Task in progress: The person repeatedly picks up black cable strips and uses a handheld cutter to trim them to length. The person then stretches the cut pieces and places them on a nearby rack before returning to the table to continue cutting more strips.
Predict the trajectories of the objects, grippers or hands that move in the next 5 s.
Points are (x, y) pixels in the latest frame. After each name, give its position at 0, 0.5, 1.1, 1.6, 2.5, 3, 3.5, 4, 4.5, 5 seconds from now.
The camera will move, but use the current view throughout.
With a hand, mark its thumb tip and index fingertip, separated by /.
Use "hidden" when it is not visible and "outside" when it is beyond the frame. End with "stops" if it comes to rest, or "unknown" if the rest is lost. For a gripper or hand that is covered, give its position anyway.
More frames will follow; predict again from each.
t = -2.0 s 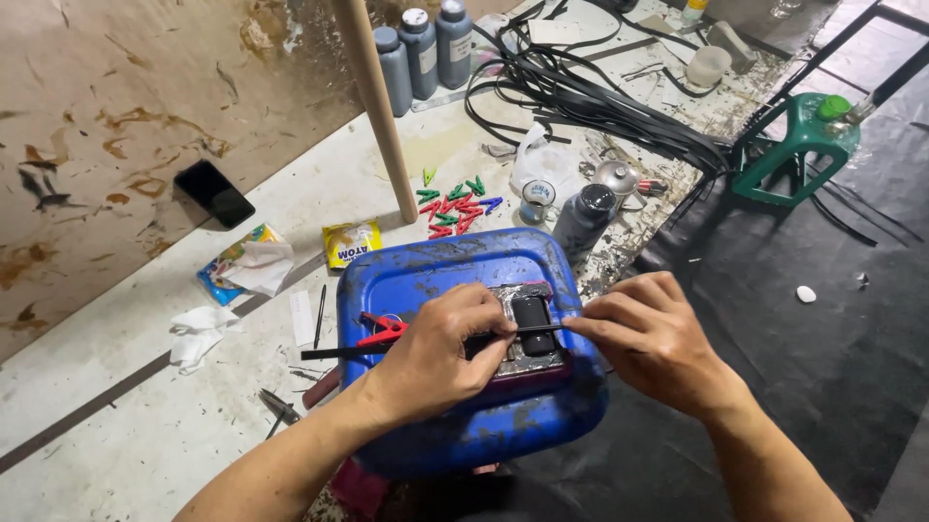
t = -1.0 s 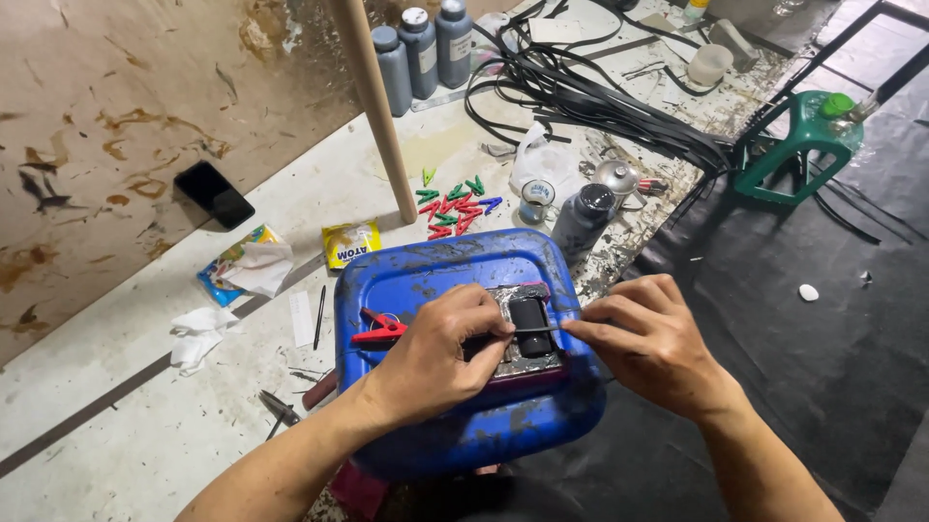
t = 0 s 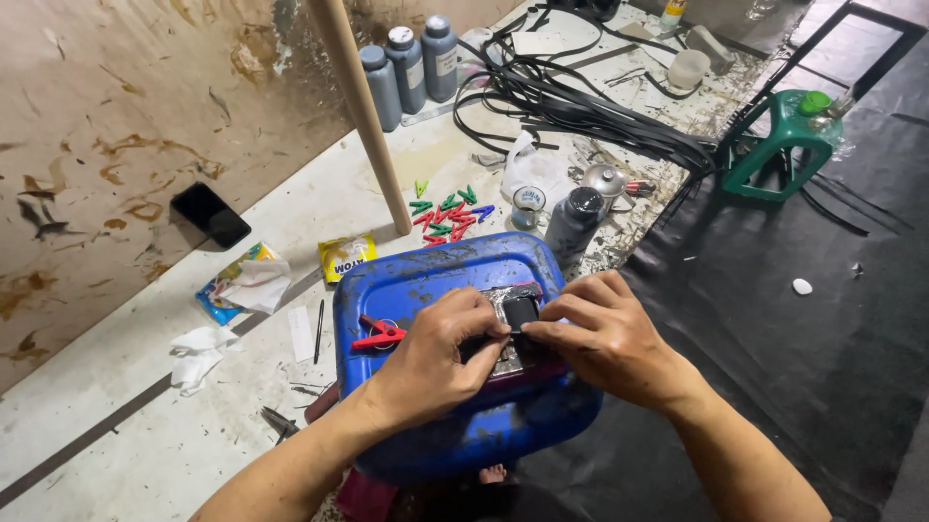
long black strip: (517, 334) (520, 334) (547, 328) (570, 331) (600, 386) (538, 497) outside outside outside outside
left hand: (501, 342)/(499, 344) (502, 343)/(504, 344) (516, 334)/(539, 326) (537, 336)/(561, 299) (570, 429)/(557, 428) (517, 484)/(506, 514) outside outside outside outside
right hand: (543, 329)/(532, 336) (553, 326)/(536, 333) (577, 323)/(563, 331) (602, 328)/(589, 335) (656, 390)/(632, 392) outside/(558, 507) (573, 364)/(591, 328) (583, 366)/(592, 328) (585, 375)/(590, 339) (594, 389)/(602, 392)

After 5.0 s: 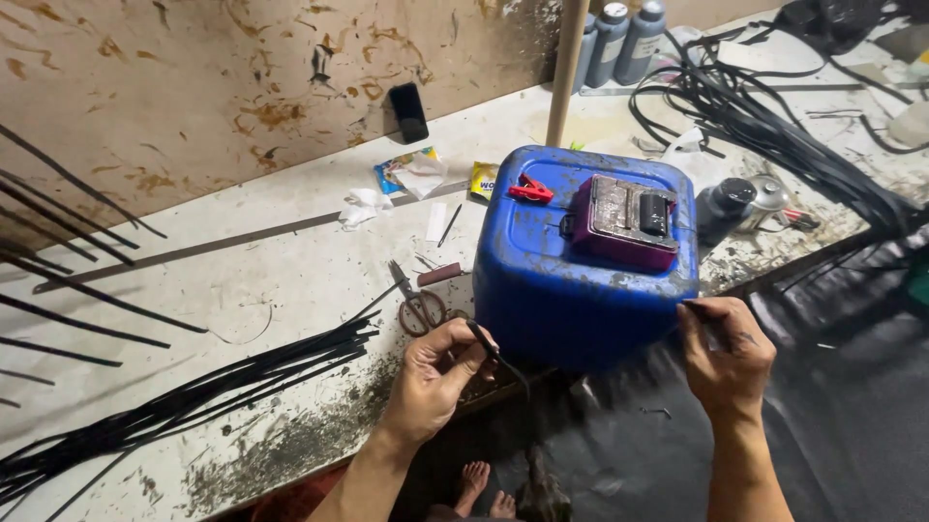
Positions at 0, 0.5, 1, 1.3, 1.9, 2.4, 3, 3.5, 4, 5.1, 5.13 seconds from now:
long black strip: (511, 370) (469, 351) (448, 340) (453, 339) (463, 339) (527, 368) (643, 396) (640, 380) (577, 372) (534, 344) (533, 345)
thin dark applicator stick: hidden hidden hidden hidden hidden hidden (633, 282) (663, 270) (726, 246) (700, 217) (699, 217)
left hand: (488, 349)/(493, 352) (455, 342)/(454, 344) (440, 332)/(438, 335) (443, 334)/(440, 334) (452, 337)/(451, 333) (497, 355)/(501, 355) (594, 368)/(595, 379) (593, 362)/(589, 374) (551, 342)/(548, 352) (523, 323)/(527, 331) (522, 324)/(527, 330)
right hand: (684, 306)/(691, 310) (569, 212)/(566, 211) (570, 200)/(576, 216) (641, 151)/(649, 142) (669, 187)/(675, 172) (721, 224)/(724, 221) (641, 294)/(647, 289) (639, 291)/(644, 296) (767, 281)/(765, 273) (743, 242)/(737, 232) (746, 243)/(740, 231)

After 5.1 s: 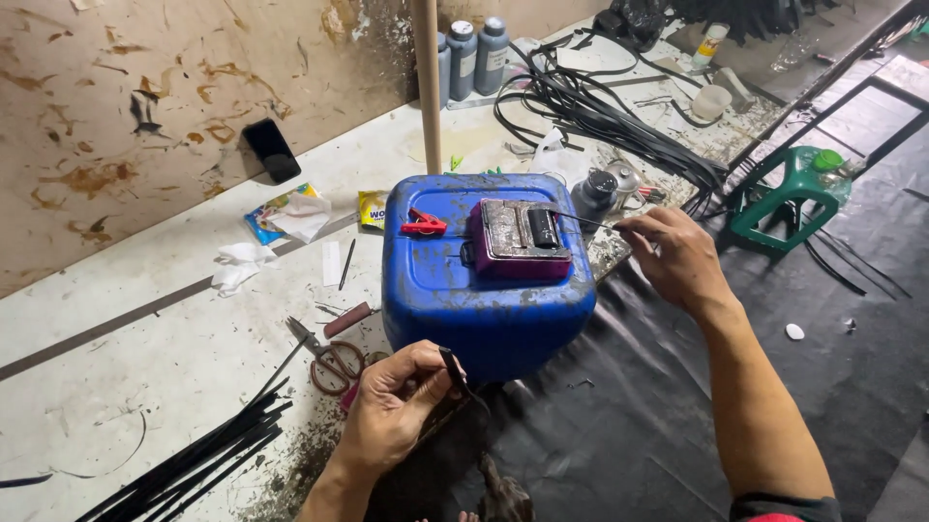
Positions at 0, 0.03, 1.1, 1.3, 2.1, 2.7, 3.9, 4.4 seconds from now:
long black strip: (470, 393) (470, 394) (470, 447) (467, 450) (456, 430) (444, 426) (432, 482) outside
thin dark applicator stick: (585, 219) (585, 219) (501, 345) (500, 349) (493, 348) (458, 250) (425, 266) (425, 266)
left hand: (454, 374)/(460, 380) (454, 375)/(460, 380) (445, 394)/(450, 397) (445, 398)/(447, 405) (436, 392)/(441, 398) (431, 401)/(430, 411) (422, 465)/(422, 468) (465, 510)/outside
right hand: (625, 234)/(618, 226) (627, 235)/(620, 225) (555, 345)/(544, 340) (555, 344)/(540, 343) (555, 336)/(535, 340) (497, 287)/(492, 272) outside/(504, 414) outside

